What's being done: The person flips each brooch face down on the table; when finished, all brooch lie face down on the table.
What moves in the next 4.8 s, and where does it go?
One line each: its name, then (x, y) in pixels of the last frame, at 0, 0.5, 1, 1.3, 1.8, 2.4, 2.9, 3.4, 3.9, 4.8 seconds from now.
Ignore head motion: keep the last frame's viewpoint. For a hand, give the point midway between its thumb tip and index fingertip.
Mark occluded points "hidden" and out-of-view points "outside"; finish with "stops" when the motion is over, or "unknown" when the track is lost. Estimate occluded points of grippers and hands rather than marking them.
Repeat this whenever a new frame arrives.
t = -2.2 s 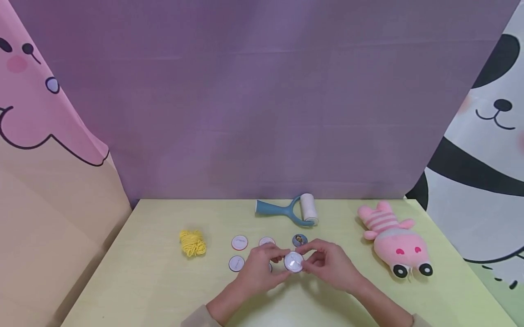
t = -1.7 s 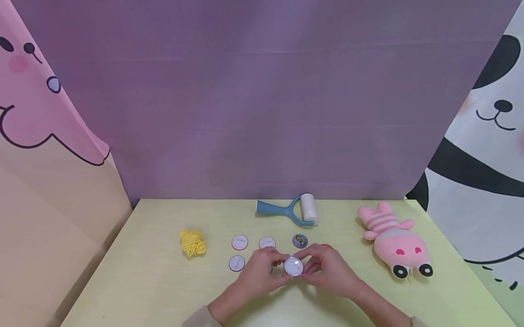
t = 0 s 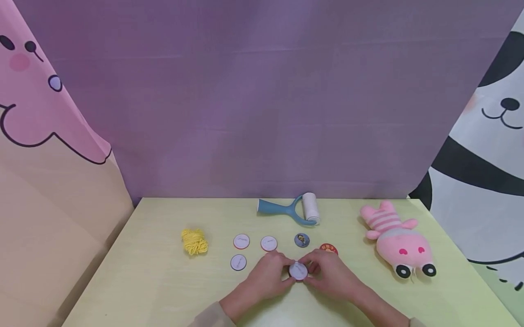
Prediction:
left hand: (306, 267) (305, 268) (304, 269) (305, 269) (304, 252) (309, 239) (307, 238) (307, 239) (309, 236) (306, 222)
right hand: (308, 268) (308, 270) (308, 270) (310, 268) (322, 237) (316, 237) (317, 238) (314, 239) (316, 235) (315, 230)

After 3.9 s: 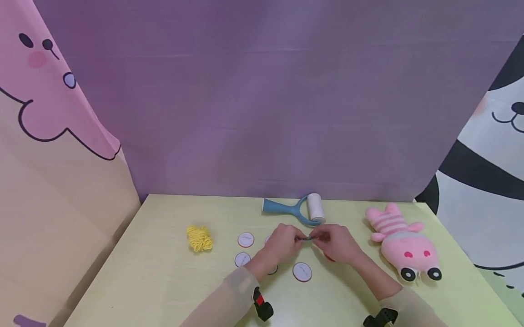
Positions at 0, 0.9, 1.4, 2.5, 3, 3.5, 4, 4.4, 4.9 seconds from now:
round blue cartoon brooch: (307, 239) (305, 231) (305, 232) (304, 237) (303, 240) (302, 243) (302, 246) stops
left hand: (313, 237) (311, 222) (313, 230) (310, 235) (309, 237) (308, 241) (307, 245) stops
right hand: (320, 235) (320, 231) (319, 228) (315, 236) (314, 239) (313, 241) stops

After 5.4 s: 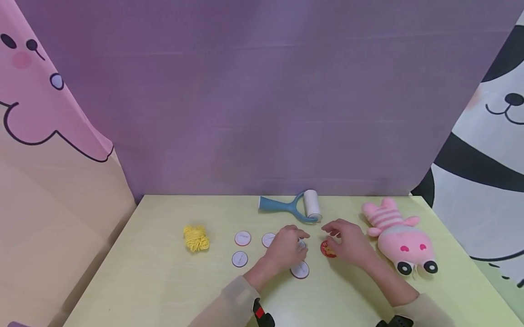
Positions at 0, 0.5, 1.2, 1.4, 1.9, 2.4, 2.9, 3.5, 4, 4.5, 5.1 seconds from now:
round red brooch with yellow star: (329, 249) (329, 249) (329, 249) (328, 248) (329, 248) (328, 240) (328, 234) (332, 229) (335, 227) (334, 230) (330, 235)
left hand: (316, 239) (330, 243) (332, 247) (332, 246) (333, 248) (334, 240) (334, 234) (337, 228) (338, 226) (336, 226) (333, 230)
right hand: (332, 231) (338, 237) (339, 246) (338, 246) (337, 246) (338, 240) (338, 235) (344, 230) (348, 228) (348, 229) (342, 229)

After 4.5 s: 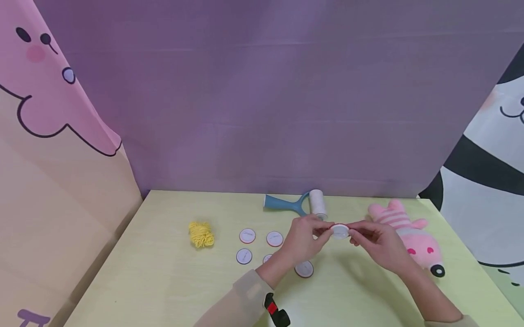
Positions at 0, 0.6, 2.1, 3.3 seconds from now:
round red brooch with yellow star: (340, 231) (336, 235) (331, 250) (330, 256)
left hand: (341, 226) (339, 230) (336, 245) (336, 254)
right hand: (354, 230) (348, 230) (342, 248) (340, 254)

